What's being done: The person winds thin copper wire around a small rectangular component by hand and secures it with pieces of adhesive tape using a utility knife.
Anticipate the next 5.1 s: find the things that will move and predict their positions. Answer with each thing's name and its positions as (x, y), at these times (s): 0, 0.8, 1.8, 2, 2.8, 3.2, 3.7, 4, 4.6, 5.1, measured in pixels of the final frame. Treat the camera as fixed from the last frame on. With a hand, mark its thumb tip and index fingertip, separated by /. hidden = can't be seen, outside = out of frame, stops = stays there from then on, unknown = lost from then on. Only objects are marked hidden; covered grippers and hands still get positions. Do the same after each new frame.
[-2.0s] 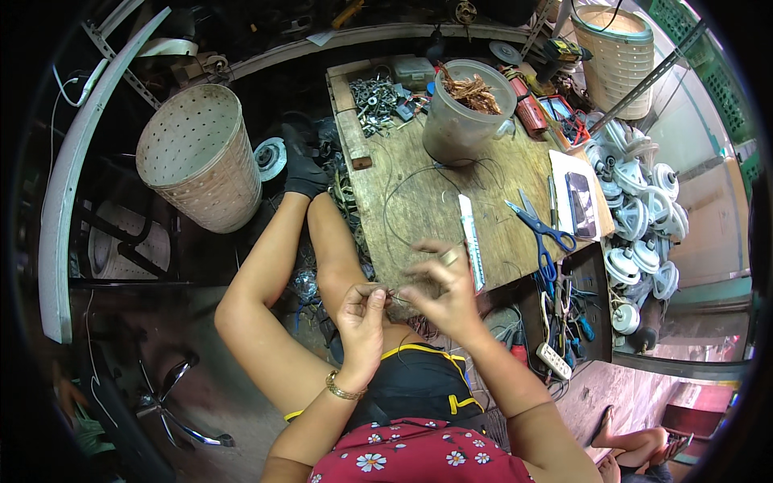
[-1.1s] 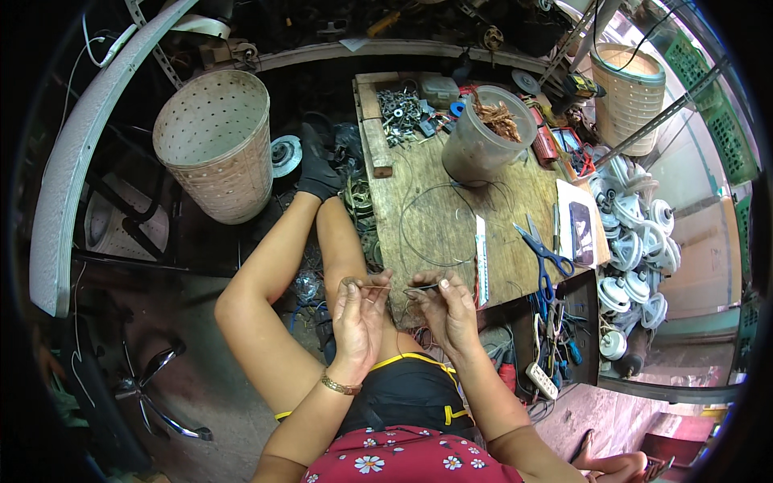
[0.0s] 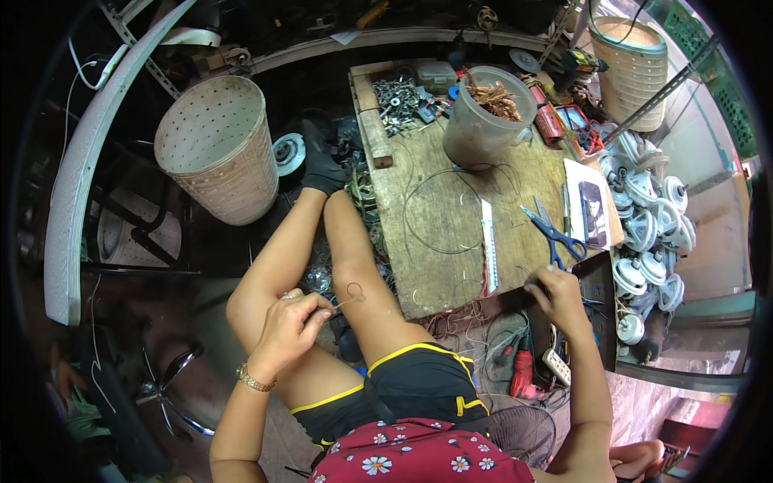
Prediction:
red-handled utility knife: (489, 248) (489, 248) (489, 248) (489, 248) (489, 248) (490, 237) (446, 307) (422, 322) (422, 323) (426, 327)
thin copper wire: (349, 296) (395, 331) (411, 342) (405, 334) (432, 311) (393, 290) (404, 308) (408, 326) (411, 328) (415, 333)
left hand: (327, 312)/(329, 311) (375, 329)/(379, 331) (397, 341)/(401, 344) (395, 340)/(395, 325) (387, 312)/(391, 313) (381, 300)/(381, 299) (392, 310)/(397, 316) (404, 319)/(405, 322) (407, 323)/(411, 321) (410, 325)/(417, 326)
right hand: (524, 295)/(526, 285) (414, 320)/(418, 314) (448, 322)/(435, 312) (421, 338)/(418, 345) (487, 299)/(481, 295) (483, 248)/(500, 228) (439, 312)/(436, 294) (418, 324)/(415, 319) (422, 326)/(419, 315) (425, 332)/(422, 318)

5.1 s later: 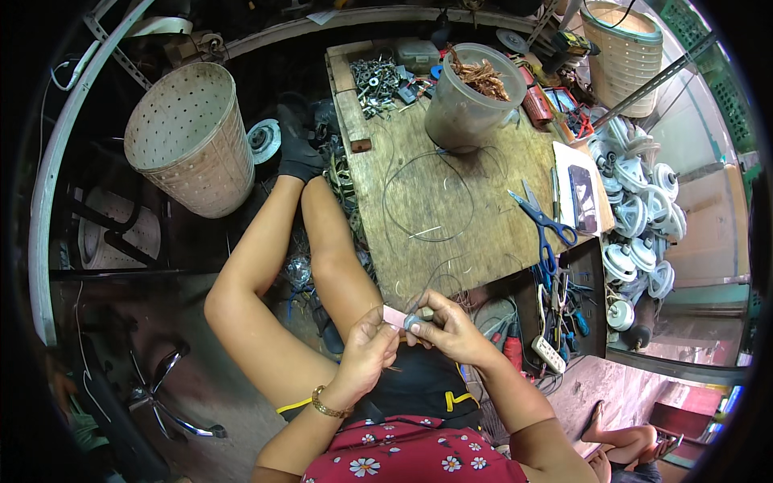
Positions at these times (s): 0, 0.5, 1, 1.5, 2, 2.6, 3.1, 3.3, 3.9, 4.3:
red-handled utility knife: (412, 324) (414, 328) (414, 340) (406, 344) (411, 341) (415, 343) (418, 340) (420, 340) (457, 311) (426, 349)
thin copper wire: (400, 328) (402, 333) (397, 342) (396, 348) (400, 347) (405, 349) stops
left hand: (395, 320)/(402, 321) (396, 332)/(404, 331) (383, 337)/(387, 345) (385, 346)/(393, 355) (389, 352)/(397, 358) (394, 356)/(404, 360) (396, 360)/(407, 363) (402, 360)/(413, 363) (403, 364)/(411, 366) (399, 357)/(407, 361)
right hand: (411, 327)/(407, 312) (413, 330)/(409, 322) (411, 338)/(405, 332) (400, 345)/(399, 336) (409, 341)/(406, 335) (413, 344)/(407, 336) (416, 339)/(413, 336) (417, 340)/(413, 336) (444, 309)/(438, 305) (420, 345)/(416, 336)

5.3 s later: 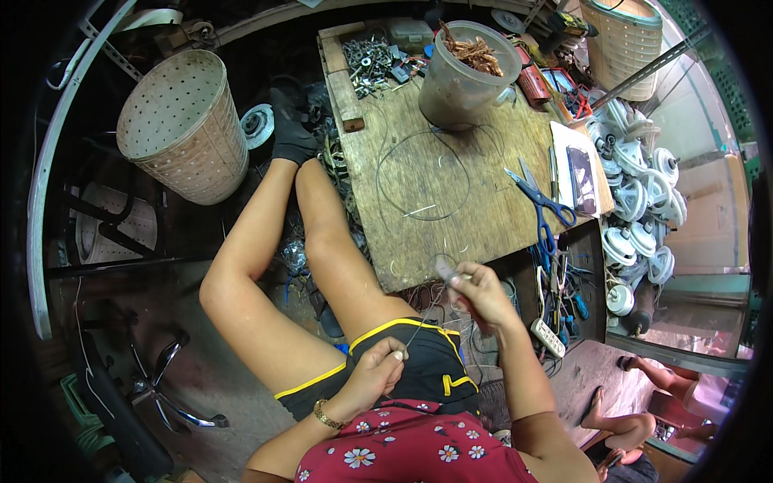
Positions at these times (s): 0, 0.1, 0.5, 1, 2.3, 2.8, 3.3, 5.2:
red-handled utility knife: (460, 287) (465, 284) (427, 312) (427, 311) (438, 306) (437, 306) (463, 284) (491, 199)
thin copper wire: (414, 334) (406, 334) (406, 331) (405, 331) (414, 334) (414, 333) (420, 329) (406, 300)
left hand: (403, 350)/(406, 355) (399, 350)/(403, 354) (399, 342)/(403, 347) (399, 346)/(401, 348) (404, 350)/(406, 355) (405, 351)/(407, 355) (402, 358)/(404, 362) (402, 315)/(399, 313)
right hand: (448, 281)/(443, 278) (452, 279)/(447, 274) (422, 311)/(417, 302) (425, 307)/(422, 302) (435, 303)/(430, 296) (433, 303)/(431, 299) (462, 270)/(460, 269) (421, 274)/(410, 280)

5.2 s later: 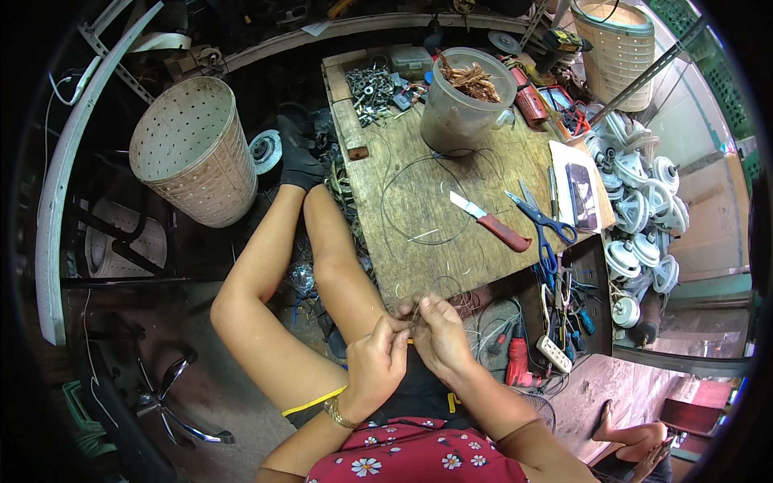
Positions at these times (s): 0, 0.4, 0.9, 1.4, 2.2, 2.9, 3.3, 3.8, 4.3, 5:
thin copper wire: (411, 321) (418, 354) (353, 353) (357, 297) (362, 299) (362, 287) (356, 290) (359, 287) hidden hidden
left hand: (407, 336)/(404, 334) (405, 362)/(406, 362) (355, 356)/(356, 358) (333, 290)/(331, 292) (325, 269)/(322, 245) (359, 271)/(364, 246) (335, 268)/(356, 253) (344, 260)/(347, 240) (303, 263)/(331, 232) (339, 249)/(370, 227)
right hand: (425, 297)/(415, 302) (541, 229)/(534, 232) (551, 270)/(547, 268) (380, 335)/(380, 282) (376, 300)/(366, 289) (370, 305)/(363, 289) (359, 285)/(371, 239) (364, 247)/(369, 200) (327, 270)/(330, 221) (339, 224)/(367, 164)

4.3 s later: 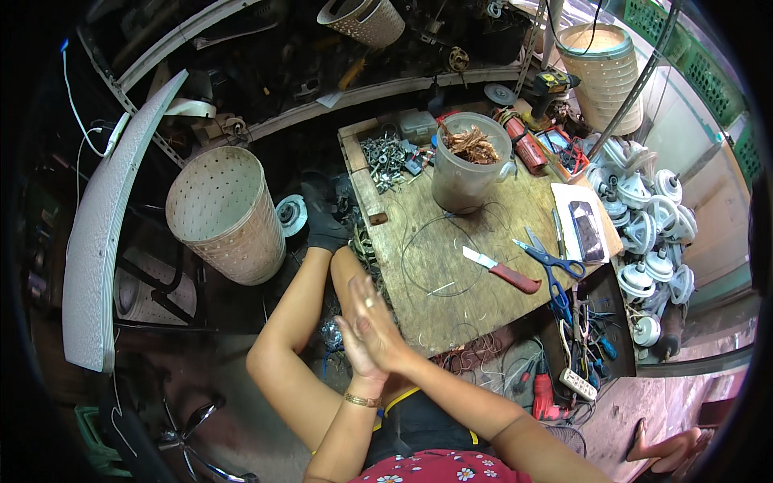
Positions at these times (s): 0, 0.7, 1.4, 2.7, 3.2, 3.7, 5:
red-handled utility knife: (501, 270) (501, 270) (497, 267) (465, 261) (519, 215) (497, 235) (412, 376)
thin dark insulated wire: (441, 124) (441, 124) (443, 126) (437, 277) (452, 237) (437, 283) (402, 385)
left hand: (335, 317)/(358, 290) (367, 305)/(392, 284) (442, 130)/(435, 124) (429, 286)/(433, 281) (423, 267)/(425, 261) (389, 325)/(399, 324) (394, 379)/(396, 385)
right hand: (357, 323)/(357, 281) (366, 283)/(386, 231) (494, 286)/(504, 261) (440, 263)/(445, 258) (500, 201)/(502, 203) (488, 232)/(492, 234) (410, 375)/(405, 369)

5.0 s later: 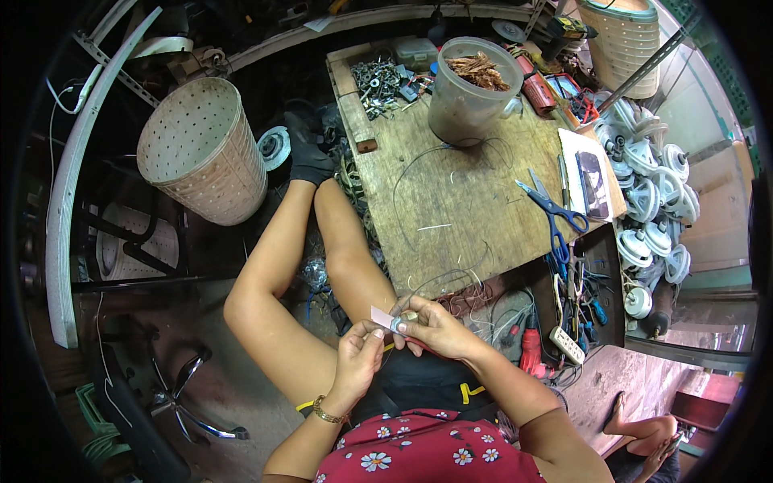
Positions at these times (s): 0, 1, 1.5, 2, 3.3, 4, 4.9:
red-handled utility knife: (400, 326) (404, 333) (413, 327) (412, 346) (436, 348) (404, 323) (408, 326)
thin dark insulated wire: (389, 336) (391, 340) (398, 339) (389, 338) (424, 313) (393, 331) (396, 340)
left hand: (380, 329)/(382, 335) (389, 341)/(392, 344) (390, 349)/(390, 355) (386, 341)/(390, 341) (415, 309)/(415, 306) (383, 328)/(390, 340) (389, 345)/(385, 355)
right hand: (398, 324)/(392, 317) (403, 331)/(398, 325) (410, 323)/(405, 318) (407, 341)/(402, 327) (436, 317)/(412, 328) (401, 321)/(397, 313) (407, 324)/(402, 317)

